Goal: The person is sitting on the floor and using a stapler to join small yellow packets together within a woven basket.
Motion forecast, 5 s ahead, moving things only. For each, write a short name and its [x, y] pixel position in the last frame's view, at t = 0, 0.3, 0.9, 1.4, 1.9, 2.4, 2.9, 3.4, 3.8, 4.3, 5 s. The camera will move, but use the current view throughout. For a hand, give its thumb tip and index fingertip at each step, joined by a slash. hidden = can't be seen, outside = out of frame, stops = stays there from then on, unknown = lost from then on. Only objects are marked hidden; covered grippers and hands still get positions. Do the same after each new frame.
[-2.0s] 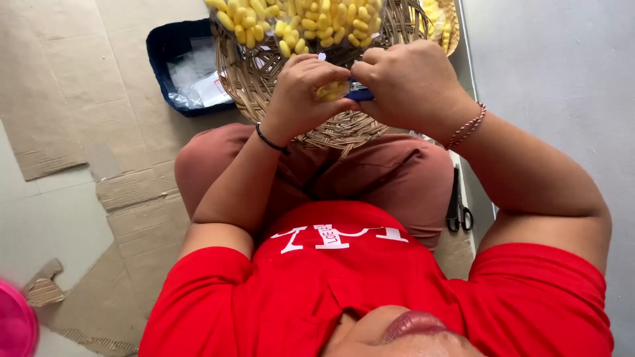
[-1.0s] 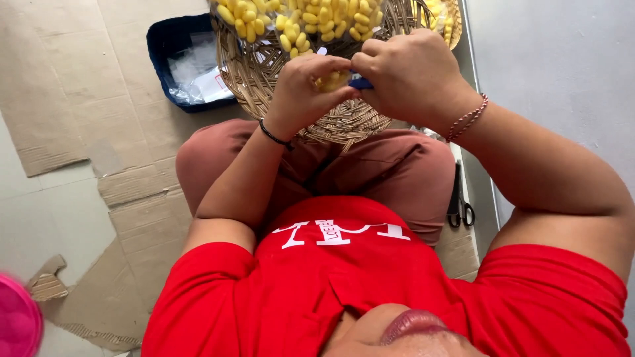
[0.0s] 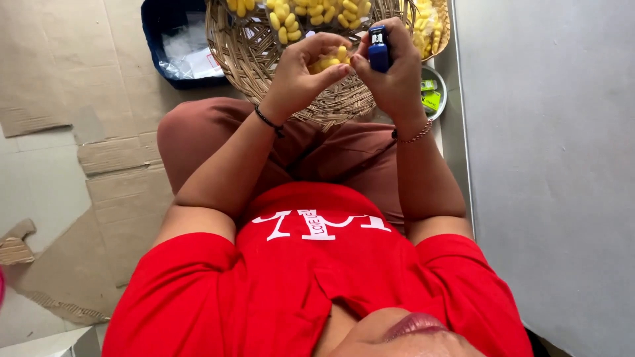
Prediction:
blue stapler: [378, 49] [374, 57] [371, 65] [372, 70] [375, 68] [382, 79] [367, 76] [363, 77] [351, 75] [345, 74] [359, 75]
small clear packet of yellow pieces: [330, 61] [333, 78] [328, 77] [331, 83] [326, 80] [325, 70] [334, 74] [332, 74] [325, 70] [318, 71] [326, 71]
left hand: [351, 69]/[349, 49] [339, 60]/[339, 65] [342, 67]/[341, 66] [344, 82]/[342, 80] [340, 79]/[341, 80] [338, 72]/[339, 70] [348, 72]/[345, 72] [335, 89]/[352, 53] [349, 89]/[339, 61] [341, 83]/[330, 65] [343, 69]/[341, 68]
right hand: [354, 57]/[367, 43] [353, 63]/[363, 51] [346, 73]/[359, 60] [346, 75]/[360, 63] [348, 75]/[361, 62] [363, 101]/[374, 63] [354, 97]/[376, 70] [350, 94]/[364, 61] [337, 90]/[361, 65] [328, 81]/[351, 68] [345, 89]/[368, 68]

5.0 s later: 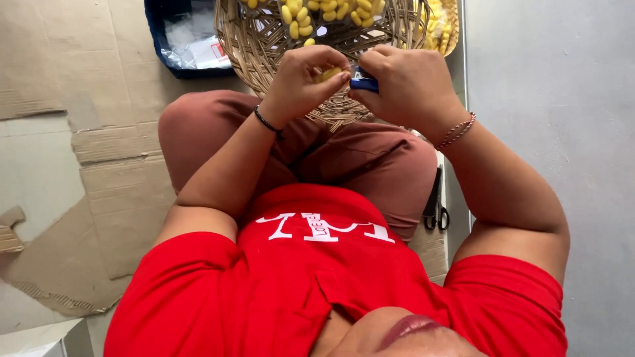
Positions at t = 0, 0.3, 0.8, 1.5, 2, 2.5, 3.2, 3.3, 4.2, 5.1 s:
blue stapler: [364, 80] [370, 78] [367, 76] [357, 80] [346, 79] stops
small clear packet of yellow pieces: [331, 74] [335, 73] [333, 74] [332, 72] [326, 80] [293, 38] [355, 36] [353, 45] [349, 51] [341, 36]
left hand: [348, 74]/[347, 73] [348, 72]/[349, 71] [349, 71]/[350, 68] [351, 94]/[350, 56] [352, 94]/[340, 64] [309, 42]/[307, 25] [372, 57]/[361, 9] [358, 57]/[355, 36] [354, 59]/[355, 32] [341, 44]/[349, 19]
right hand: [349, 94]/[374, 73] [355, 98]/[378, 70] [350, 96]/[377, 69] [350, 87]/[359, 63] [331, 85]/[357, 72] [330, 98]/[337, 66] [355, 53]/[355, 39] [347, 61]/[358, 65] [342, 68]/[354, 48] [341, 64]/[358, 47]

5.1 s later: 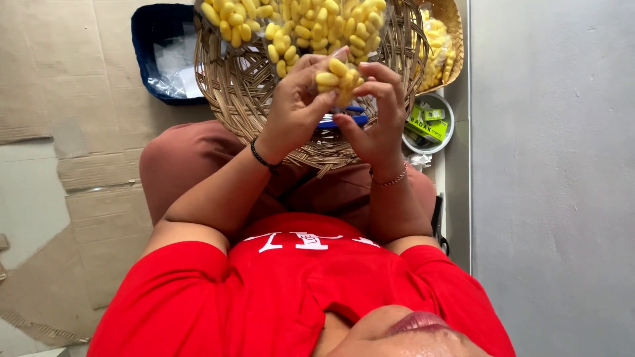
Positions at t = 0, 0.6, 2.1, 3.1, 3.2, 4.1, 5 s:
small clear packet of yellow pieces: [338, 80] [345, 92] [343, 94] [341, 94] [342, 101] [340, 97] [345, 83]
left hand: [338, 89]/[348, 62] [345, 91]/[348, 87] [347, 99]/[339, 48] [346, 92]/[341, 53] [347, 101]/[348, 78] [344, 102]/[354, 86] [353, 101]/[345, 62]
right hand: [337, 112]/[356, 92] [337, 109]/[353, 96] [337, 107]/[354, 83] [338, 114]/[360, 90] [338, 109]/[356, 80] [340, 111]/[350, 104] [337, 108]/[355, 94]

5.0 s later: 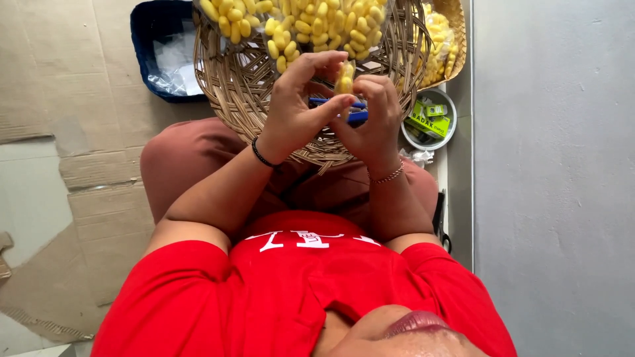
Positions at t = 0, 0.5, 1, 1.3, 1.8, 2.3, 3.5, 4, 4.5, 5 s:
small clear packet of yellow pieces: [344, 79] [343, 97] [346, 83] [355, 92] [353, 93] [341, 88] [466, 28] hidden hidden hidden
small clear packet of yellow pieces: [282, 47] [282, 47] [282, 47] [282, 47] [282, 47] [282, 47] [282, 47] [282, 47] [287, 55] [269, 75]
left hand: [353, 97]/[344, 58] [347, 95]/[346, 91] [354, 101]/[352, 56] [343, 91]/[357, 73] [361, 110]/[344, 52] [321, 90]/[350, 50] [296, 41]/[280, 5] [263, 37]/[250, 17] [234, 36]/[225, 14] [324, 88]/[283, 13]
right hand: [336, 104]/[355, 90] [334, 106]/[350, 93] [343, 102]/[355, 95] [342, 104]/[358, 87] [346, 100]/[364, 97] [345, 98]/[360, 81] [468, 34]/[496, 21] [403, 44]/[405, 31] [315, 19]/[293, 14] [318, 49]/[327, 54]

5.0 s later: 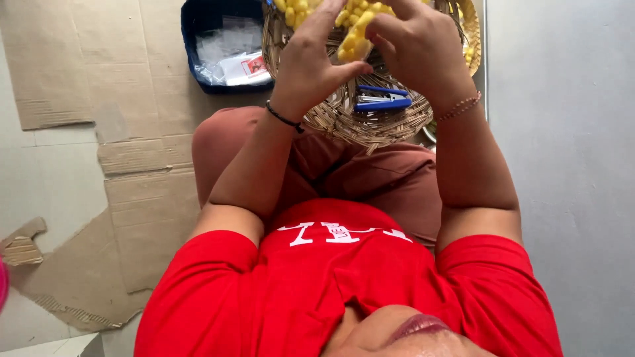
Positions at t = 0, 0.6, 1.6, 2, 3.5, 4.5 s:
small clear packet of yellow pieces: [355, 40] [392, 133] [415, 147] [409, 148] [362, 108] [415, 131]
left hand: [371, 69]/outside [389, 120]/[385, 103] [409, 131]/[412, 113] [410, 131]/[407, 119] [371, 104]/[369, 88] [407, 114]/[404, 110]
right hand: [371, 32]/[380, 36] [400, 114]/[396, 99] [415, 129]/[418, 121] [410, 132]/[410, 132] [400, 95]/[394, 84] [409, 115]/[413, 110]

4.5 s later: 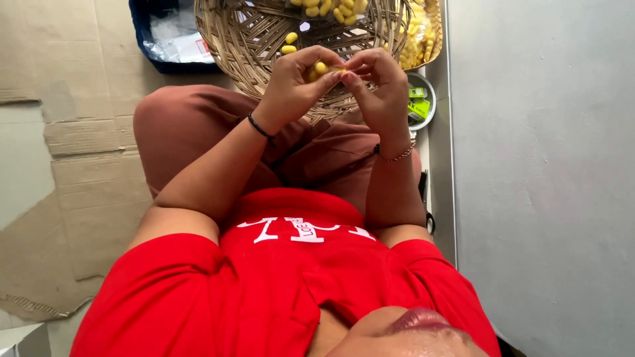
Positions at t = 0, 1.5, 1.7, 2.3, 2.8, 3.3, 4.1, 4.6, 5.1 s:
small clear packet of yellow pieces: [325, 71] [326, 49] [325, 44] [328, 53] [333, 58] [326, 53] [334, 67] [337, 72] [327, 55]
left hand: [345, 75]/[341, 70] [343, 50]/[343, 48] [342, 48]/[343, 38] [341, 46]/[340, 48] [348, 70]/[343, 46] [347, 56]/[344, 54] [341, 45]/[346, 57] [346, 57]/[345, 56] [346, 68]/[347, 65]
right hand: [342, 72]/[348, 69] [352, 41]/[354, 50] [354, 42]/[355, 51] [349, 42]/[354, 54] [355, 44]/[360, 57] [351, 51]/[352, 59] stops

